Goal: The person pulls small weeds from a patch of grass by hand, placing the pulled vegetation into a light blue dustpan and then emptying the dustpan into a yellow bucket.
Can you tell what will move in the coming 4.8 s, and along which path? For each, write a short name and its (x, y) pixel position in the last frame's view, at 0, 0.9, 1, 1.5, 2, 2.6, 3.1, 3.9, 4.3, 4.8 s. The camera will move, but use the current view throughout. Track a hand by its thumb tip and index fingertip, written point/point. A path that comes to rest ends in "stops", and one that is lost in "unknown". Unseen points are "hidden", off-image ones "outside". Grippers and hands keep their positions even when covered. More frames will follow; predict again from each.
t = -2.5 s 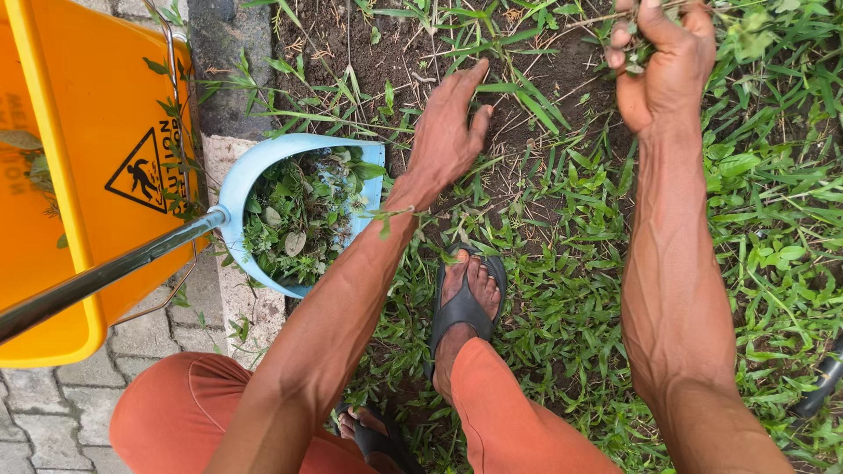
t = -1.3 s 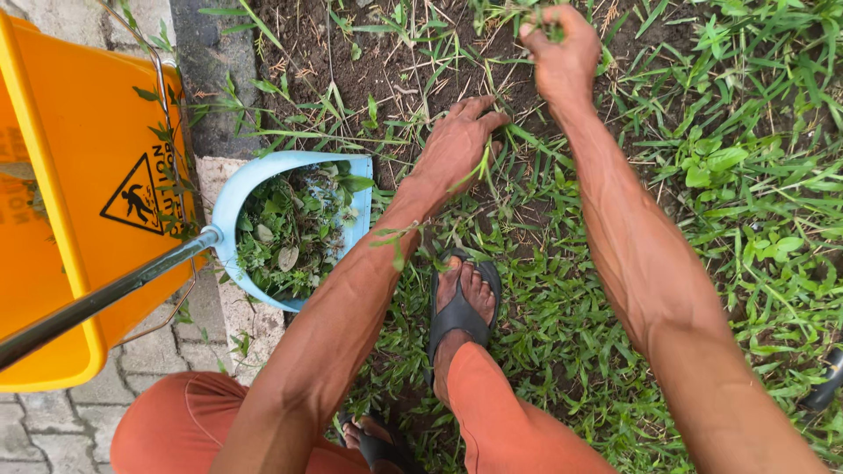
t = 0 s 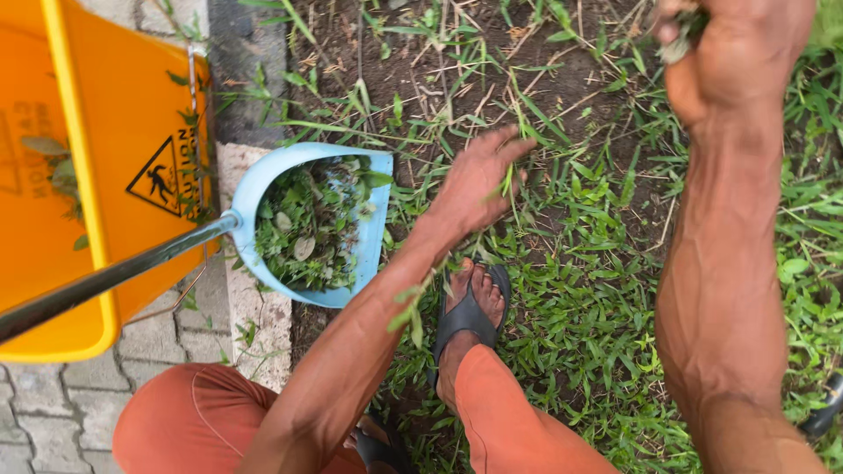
handful of small leafy weeds: (682, 33) (404, 188) (403, 189) (369, 204) (369, 204) (339, 220) hidden hidden hidden hidden
left hand: (519, 178)/(532, 138) (392, 209)/(401, 170) (385, 210)/(402, 175) (361, 214)/(354, 189) (351, 228)/(349, 202) (327, 244)/(322, 232) (295, 271)/(284, 244) (374, 259)/(340, 209) (386, 212)/(372, 195) (445, 186)/(441, 161)
right hand: outside (427, 212)/(427, 184) (436, 200)/(435, 172) (559, 133)/(570, 125) (595, 144)/(607, 130) (351, 208)/(361, 185) (300, 237)/(294, 230) (382, 229)/(376, 219) (427, 135)/(423, 126) (473, 39)/(480, 20)

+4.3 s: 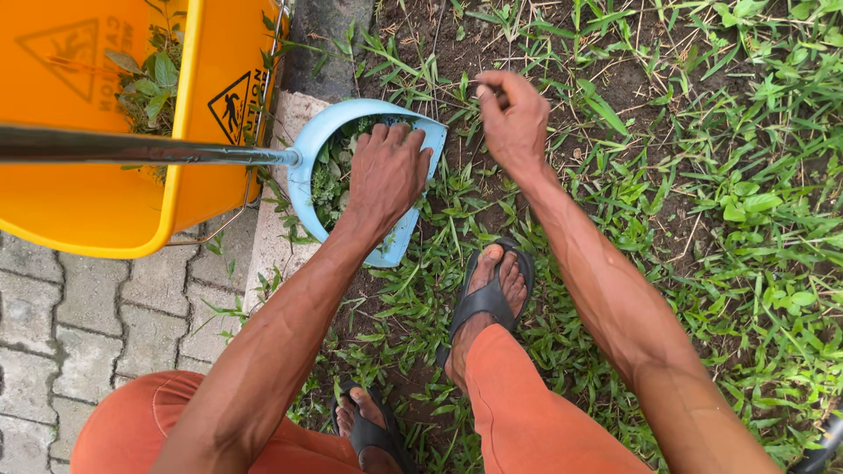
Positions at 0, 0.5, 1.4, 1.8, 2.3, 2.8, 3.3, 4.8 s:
left hand: (428, 153)/(417, 136) (490, 140)/(490, 117) outside outside outside outside outside outside
right hand: (483, 90)/(481, 81) (541, 16)/outside outside outside outside outside outside outside

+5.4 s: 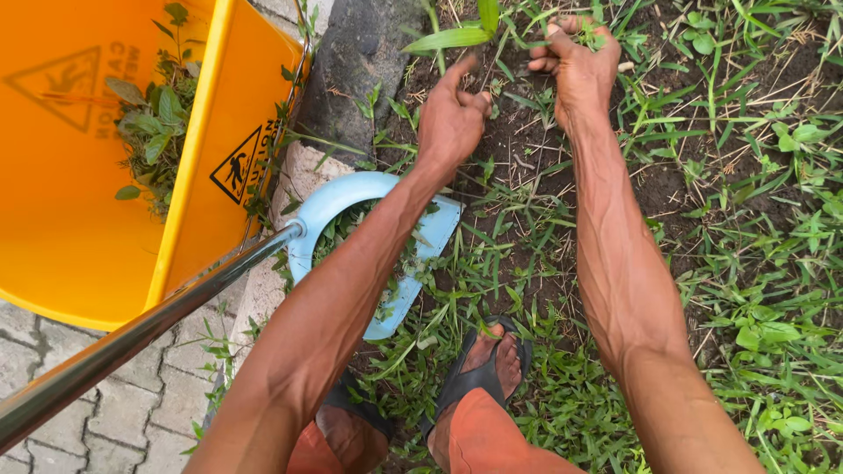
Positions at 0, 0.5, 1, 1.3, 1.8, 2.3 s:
bunch of weeds with long green blades: (580, 34) (517, 27) (631, 17) (518, 23) (536, 65) hidden
left hand: (486, 98)/(471, 59) (494, 104)/(483, 74) (534, 117)/(550, 64) (517, 151)/(538, 100) (525, 163)/(543, 113) (523, 180)/(542, 133)
right hand: (549, 26)/(552, 22) (519, 18)/(517, 16) (596, 7)/outside (504, 42)/(505, 26) (530, 8)/(530, 12) unknown

